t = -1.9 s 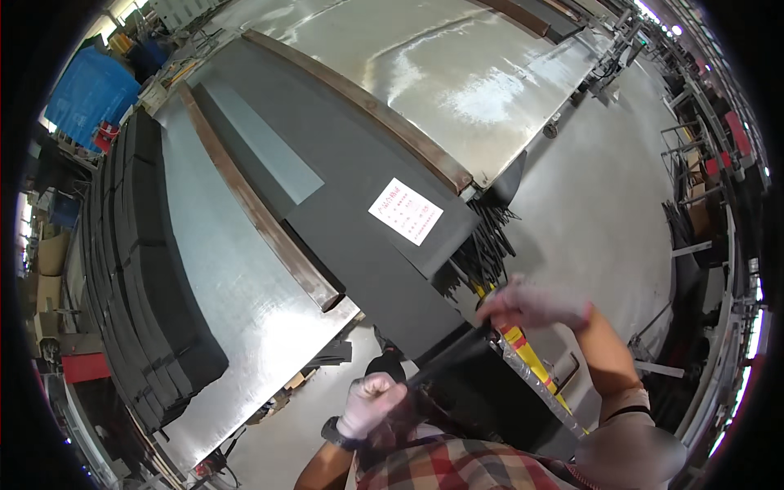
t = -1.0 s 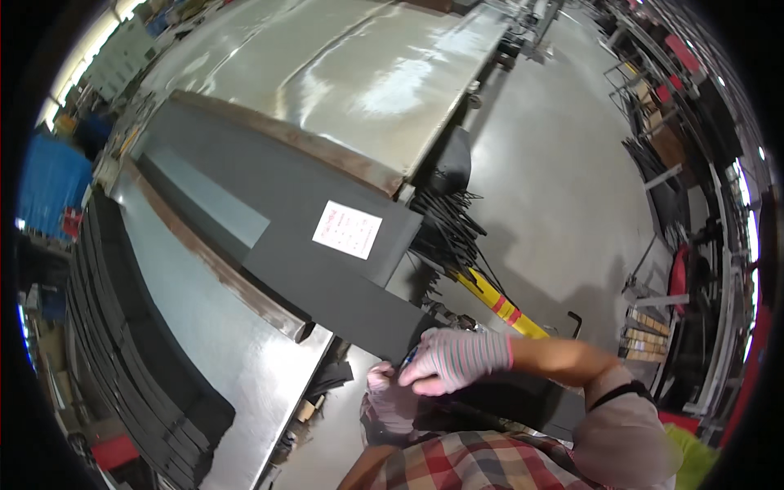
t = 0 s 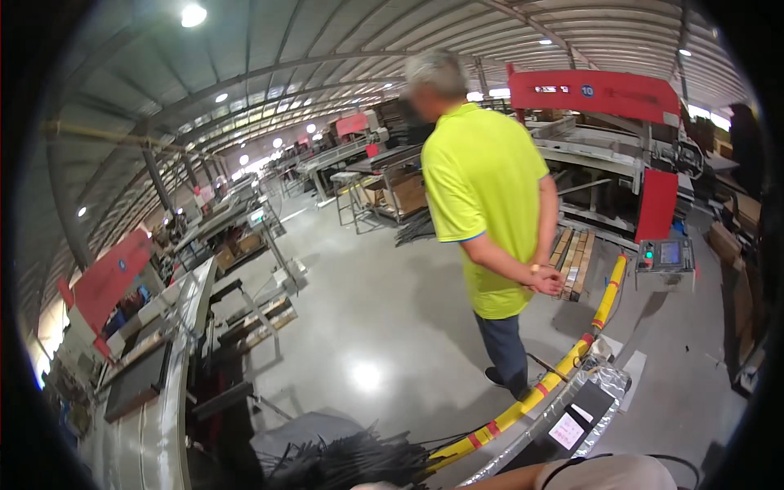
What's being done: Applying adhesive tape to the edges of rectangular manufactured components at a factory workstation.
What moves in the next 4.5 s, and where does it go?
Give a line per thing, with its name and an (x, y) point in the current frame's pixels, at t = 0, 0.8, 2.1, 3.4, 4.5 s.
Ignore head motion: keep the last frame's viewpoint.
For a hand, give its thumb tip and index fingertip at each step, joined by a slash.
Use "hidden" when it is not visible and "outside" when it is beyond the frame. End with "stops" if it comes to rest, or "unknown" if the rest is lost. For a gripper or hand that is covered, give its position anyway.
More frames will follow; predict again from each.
dark foam strip bundle: (576, 426) (594, 382) (597, 378) outside outside
left hand: outside (272, 454)/(248, 454) outside outside outside

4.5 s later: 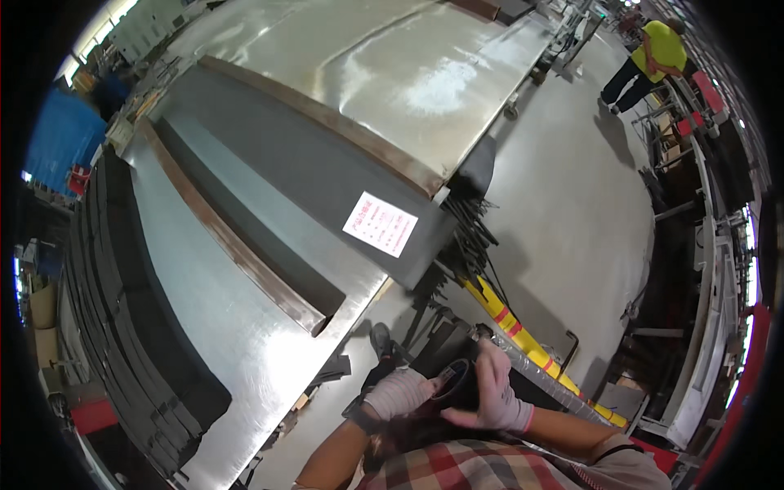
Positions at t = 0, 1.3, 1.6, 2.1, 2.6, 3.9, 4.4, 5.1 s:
dark foam strip bundle: (484, 386) (271, 342) (165, 286) (156, 289) stops
dark foam strip bundle with white label: (306, 159) (306, 159) (306, 159) (306, 159) (306, 159) (327, 237) (320, 237) (318, 233)
black tape roll with blue core: (452, 379) hidden (170, 314) (434, 218) (431, 153) (453, 263) (491, 296) (442, 367)
rusty brown metal bar: (218, 230) (218, 230) (218, 230) (216, 220) (265, 177) (239, 216) stops
rusty brown metal bar: (325, 119) (325, 119) (325, 119) (292, 111) (313, 110) (319, 149) stops
left hand: (437, 388)/(430, 387) (263, 379)/(301, 356) (243, 405)/(274, 379) (298, 319)/(261, 318) (367, 233)/(310, 235) (462, 373)/(457, 365) (403, 381)/(390, 394) (433, 376)/(427, 369)
right hand: (448, 412)/(459, 363) (410, 463)/(404, 428) (172, 351)/(165, 318) (388, 260)/(400, 217) (393, 187)/(410, 155) (452, 273)/(451, 268) (488, 307)/(482, 303) (440, 372)/(447, 349)

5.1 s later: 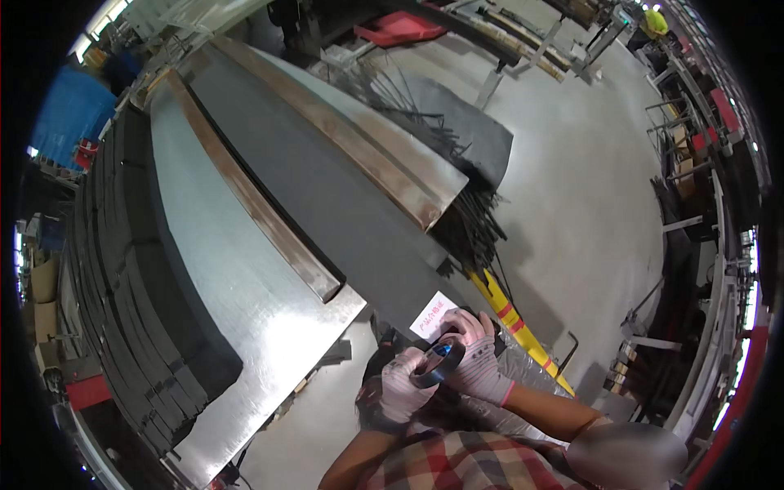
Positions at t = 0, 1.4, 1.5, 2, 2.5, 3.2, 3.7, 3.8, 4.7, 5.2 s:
dark foam strip bundle with white label: (318, 214) (385, 279) (385, 284) (388, 283) (378, 269) (388, 284) (426, 319) (427, 320) (423, 315) (449, 325)
black tape roll with blue core: (439, 360) (484, 285) (472, 344) (461, 360) (450, 375) (475, 318) (489, 280) (474, 333) (445, 367) hidden
left hand: (428, 369)/(422, 361) (432, 361)/(388, 335) (457, 399)/(426, 383) (429, 362)/(432, 344) (440, 360)/(425, 360) (464, 378)/(425, 352) (433, 356)/(391, 333) (454, 391)/(423, 376) (439, 370)/(430, 371) (449, 357)/(431, 331)
right hand: (436, 365)/(445, 341) (465, 340)/(466, 307) (479, 394)/(455, 377) (469, 315)/(477, 297) (451, 386)/(442, 356) (461, 341)/(478, 317) (466, 324)/(470, 291) (478, 377)/(451, 355) (442, 380)/(449, 342) (484, 296)/(490, 296)

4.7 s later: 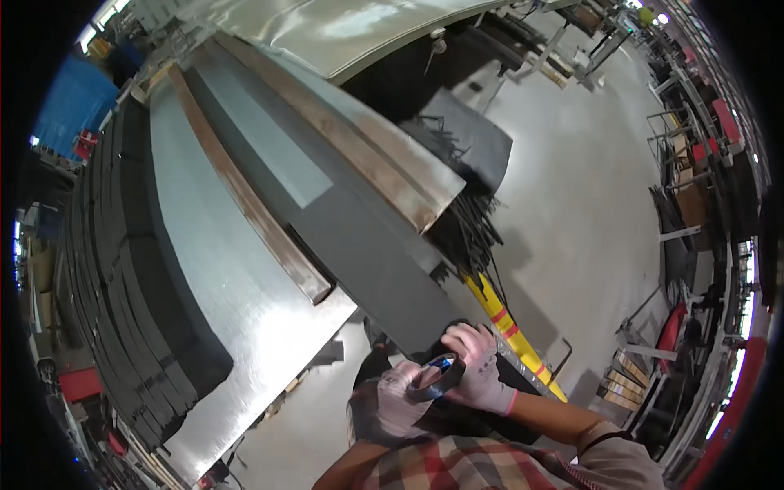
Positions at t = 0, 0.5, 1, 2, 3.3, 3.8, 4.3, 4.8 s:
dark foam strip bundle with white label: (416, 321) (442, 331) (471, 377) (487, 404) (476, 384) (337, 397) (192, 376) (107, 342)
black tape roll with blue core: (437, 374) hidden hidden hidden (471, 187) (285, 142) (161, 133) (129, 120)
rusty brown metal bar: (236, 190) (236, 190) (236, 190) (236, 190) (236, 190) (221, 131) (155, 106) (155, 106)
rusty brown metal bar: (328, 126) (328, 126) (328, 126) (328, 126) (307, 121) (259, 107) (182, 87) (182, 87)
left hand: (432, 376)/(423, 377) (442, 364)/(424, 336) (409, 332)/(407, 330) (422, 358)/(428, 347) (390, 311)/(361, 295) (289, 205)/(254, 186) (201, 323)/(208, 303) (48, 269)/(65, 254)
right hand: (434, 386)/(442, 348) (479, 303)/(484, 302) (425, 330)/(440, 289) (458, 339)/(443, 315) (452, 219)/(453, 203) (295, 150)/(304, 136) (157, 164)/(159, 140) outside/(316, 482)

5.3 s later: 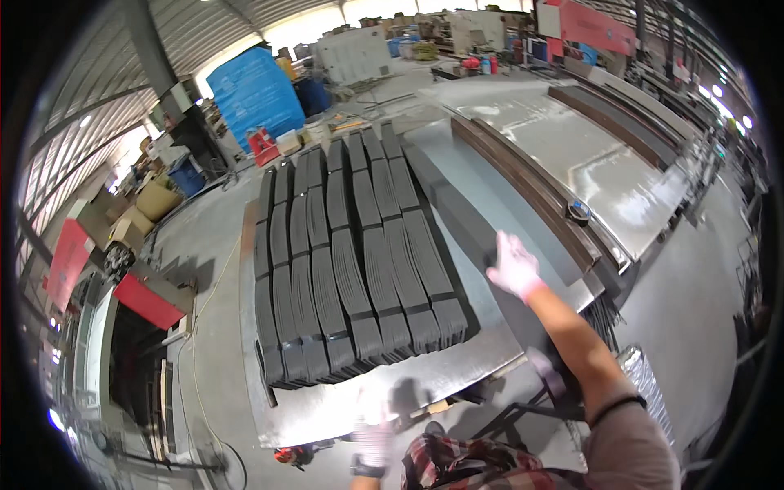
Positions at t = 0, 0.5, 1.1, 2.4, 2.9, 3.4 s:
dark foam strip bundle: (416, 233) (409, 231) (433, 273) (499, 349) hidden hidden
dark foam strip bundle with white label: (490, 257) (424, 220) (457, 268) (542, 369) hidden hidden
stack of taped foam bundles: (333, 255) (328, 260) (347, 304) (368, 350) hidden hidden
left hand: (382, 411)/(363, 395) (263, 352)/(274, 350) (291, 395)/(300, 390) (337, 393)/(320, 377) unknown
right hand: (493, 281)/(503, 242) (456, 242)/(466, 230) (495, 296)/(477, 302) (543, 387)/(528, 379) unknown

